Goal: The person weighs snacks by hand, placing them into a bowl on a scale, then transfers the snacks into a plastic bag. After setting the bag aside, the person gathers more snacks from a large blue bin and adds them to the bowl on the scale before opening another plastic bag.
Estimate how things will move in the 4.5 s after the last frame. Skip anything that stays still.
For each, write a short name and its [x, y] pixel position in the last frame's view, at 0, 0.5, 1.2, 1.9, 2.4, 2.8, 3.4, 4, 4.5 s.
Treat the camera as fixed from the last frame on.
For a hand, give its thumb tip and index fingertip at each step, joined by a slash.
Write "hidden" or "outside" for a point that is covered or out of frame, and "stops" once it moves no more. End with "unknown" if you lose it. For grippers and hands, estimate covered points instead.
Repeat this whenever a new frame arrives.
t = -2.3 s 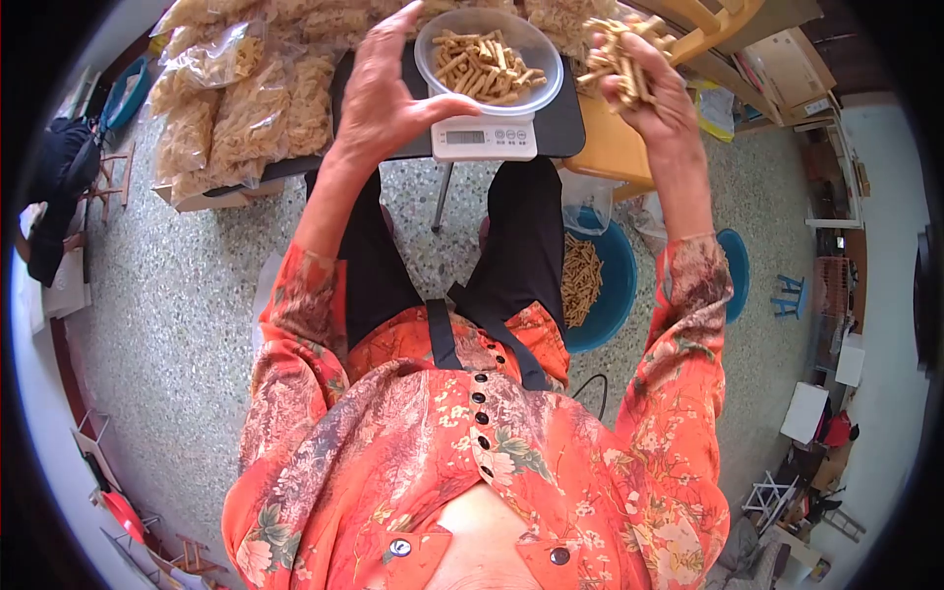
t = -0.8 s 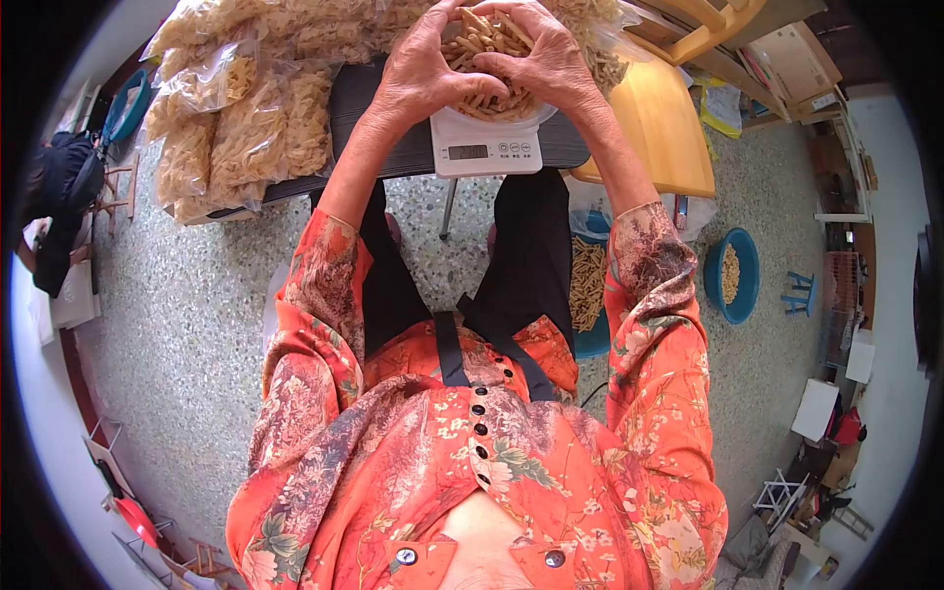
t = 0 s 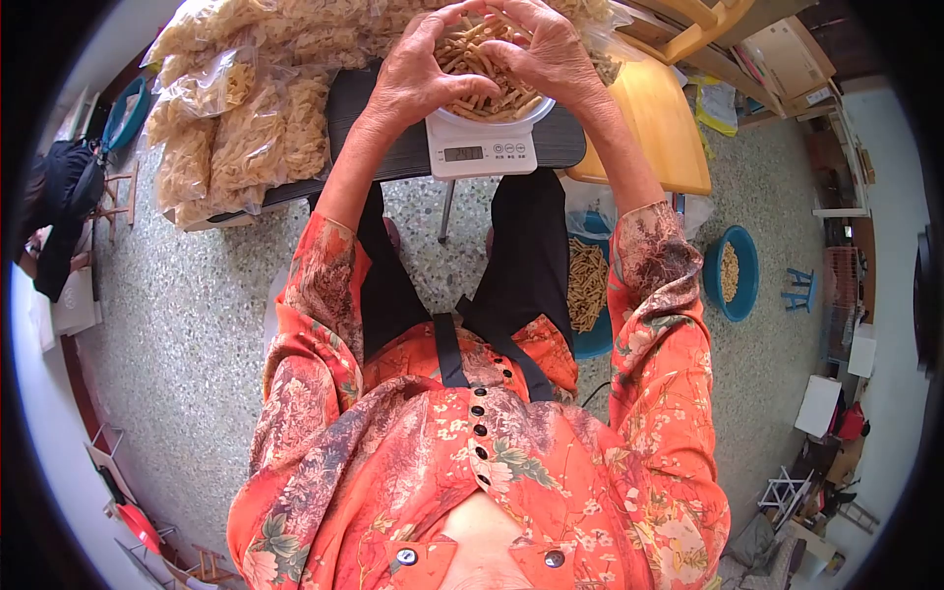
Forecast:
left hand: [499, 85]/[468, 3] [495, 82]/[462, 4] [414, 168]/[423, 159] [445, 285]/[442, 264] [438, 288]/[441, 263] [447, 284]/[443, 270] [451, 285]/[446, 270] stops
right hand: [486, 38]/outside [483, 26]/outside [594, 115]/[573, 119] [411, 237]/[424, 234] [414, 242]/[419, 230] [454, 222]/[459, 218] [480, 73]/[478, 23] [485, 63]/[476, 36] [490, 54]/[481, 36]

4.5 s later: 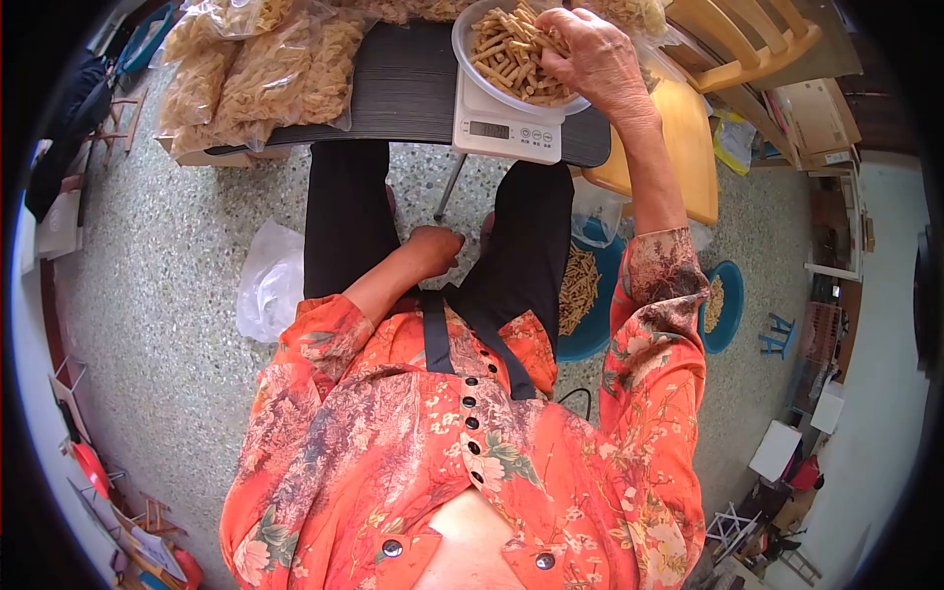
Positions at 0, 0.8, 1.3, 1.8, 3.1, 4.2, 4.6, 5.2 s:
bunch of snack sticks: [546, 37] [585, 42] [588, 41] [581, 41] [590, 42] [643, 195] [587, 291] [575, 308]
right hand: [554, 43]/[550, 22] [581, 12]/[583, 3] [599, 12]/[596, 3] [597, 10]/[591, 5] [606, 8]/[603, 1] [657, 185]/[659, 169] [590, 276]/[596, 272] [578, 293]/[581, 292]

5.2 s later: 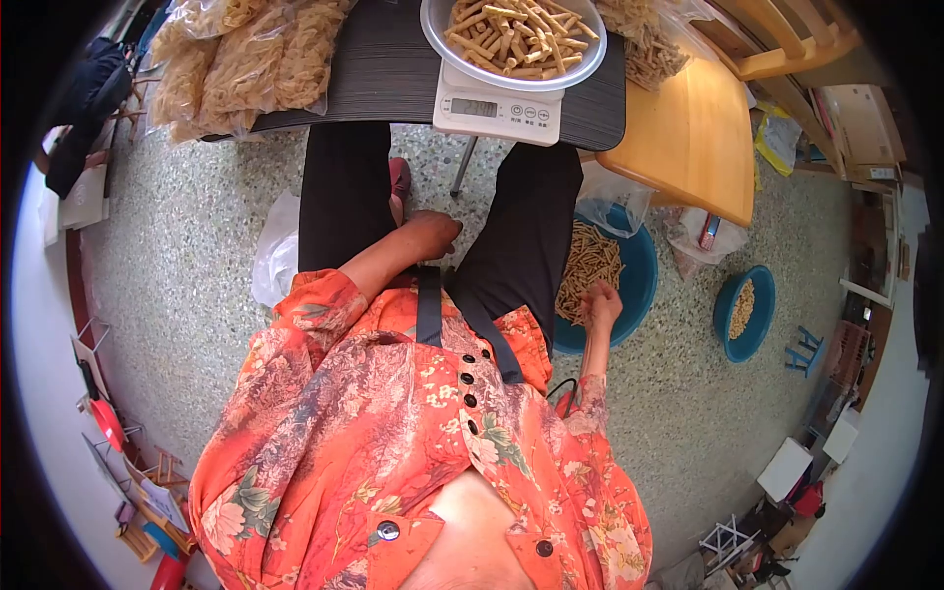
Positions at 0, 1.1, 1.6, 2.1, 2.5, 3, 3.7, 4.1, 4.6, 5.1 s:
bunch of snack sticks: hidden hidden [519, 1] outside outside outside outside [641, 46] [633, 245] [601, 284]
left hand: [448, 252]/[446, 237] [464, 251]/[462, 235] [464, 252]/[466, 235] [464, 253]/[465, 237] [464, 253]/[465, 237] [464, 255]/[465, 239] [463, 256]/[464, 240] [460, 254]/[459, 238] stops
right hand: [594, 280]/[598, 279] [508, 9]/outside outside outside outside outside [604, 2]/outside [666, 65]/[664, 47] [641, 252]/[644, 243] [594, 279]/[604, 276]

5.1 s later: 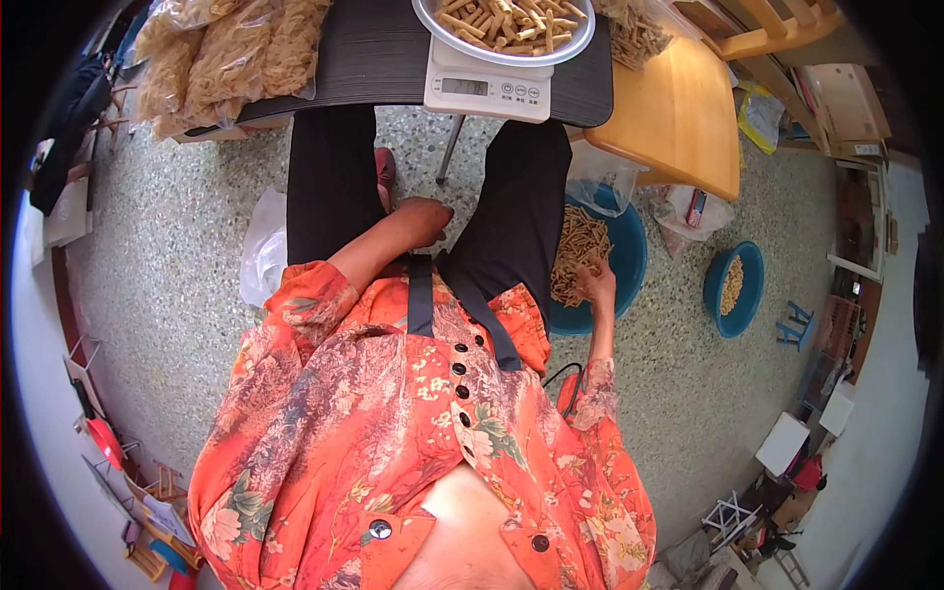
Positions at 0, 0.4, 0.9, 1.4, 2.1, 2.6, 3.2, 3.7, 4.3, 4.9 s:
bunch of snack sticks: hidden hidden hidden outside outside outside [599, 4] [607, 18] [683, 137] [656, 165]
right hand: [582, 260]/[591, 256] [616, 153]/[622, 144] [518, 9]/outside outside outside outside outside [643, 17]/outside [701, 144]/[697, 121] [673, 172]/[673, 149]

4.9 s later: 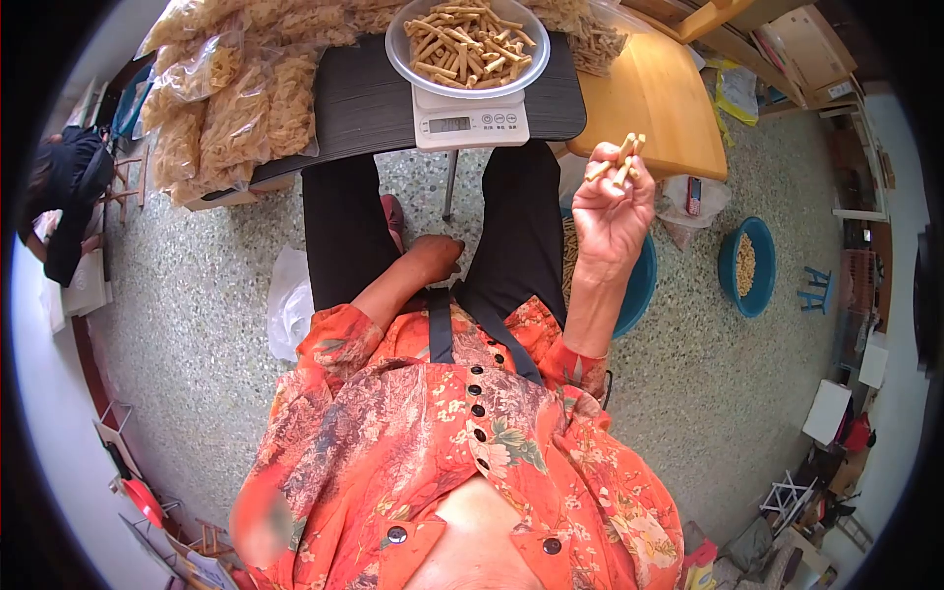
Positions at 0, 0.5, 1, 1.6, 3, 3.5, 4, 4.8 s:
bunch of snack sticks: [621, 159] [601, 248] hidden hidden hidden hidden hidden hidden
small clear zip bag: hidden hidden hidden hidden hidden [302, 317] [346, 188] [451, 195]
left hand: [455, 272]/[453, 254] [460, 254]/[458, 237] [279, 299]/[284, 301] [337, 324]/[338, 324] [337, 324]/[328, 321] [314, 323]/[315, 316] [326, 226]/[322, 201] [392, 203]/[397, 194]
right hand: [638, 161]/[633, 140] [613, 249]/[610, 243] [500, 266]/[495, 258] [402, 279]/[397, 276] [420, 258]/[420, 256] [671, 211]/[665, 220] [368, 257]/[365, 195] [479, 224]/[497, 224]

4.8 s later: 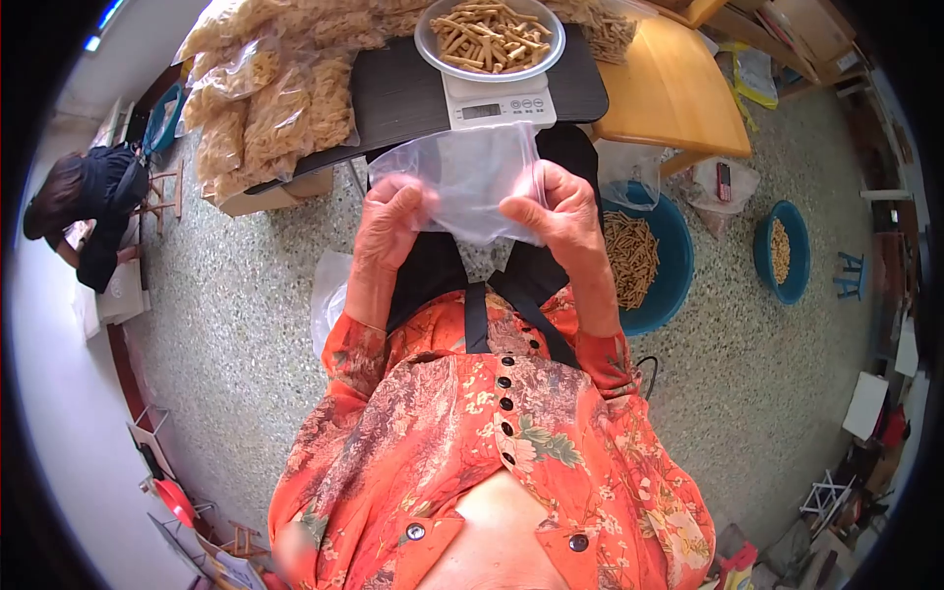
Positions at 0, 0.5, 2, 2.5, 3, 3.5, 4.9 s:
small clear zip bag: [469, 180] [476, 179] [493, 219] [493, 234] [489, 217] [509, 220] [513, 221]
bunch of snack sticks: hidden hidden hidden hidden hidden [448, 13] [543, 27]
left hand: [411, 194]/[416, 185] [435, 189]/[429, 181] [483, 255]/[482, 252] [484, 267]/[486, 255] [479, 235]/[475, 230] [498, 244]/[494, 241] [502, 245]/[500, 240]
right hand: [499, 207]/[518, 206] [495, 203]/[509, 205] [525, 191]/[528, 179] [498, 203]/[497, 197] [511, 169]/[512, 156] [445, 9]/outside [566, 22]/[580, 17]

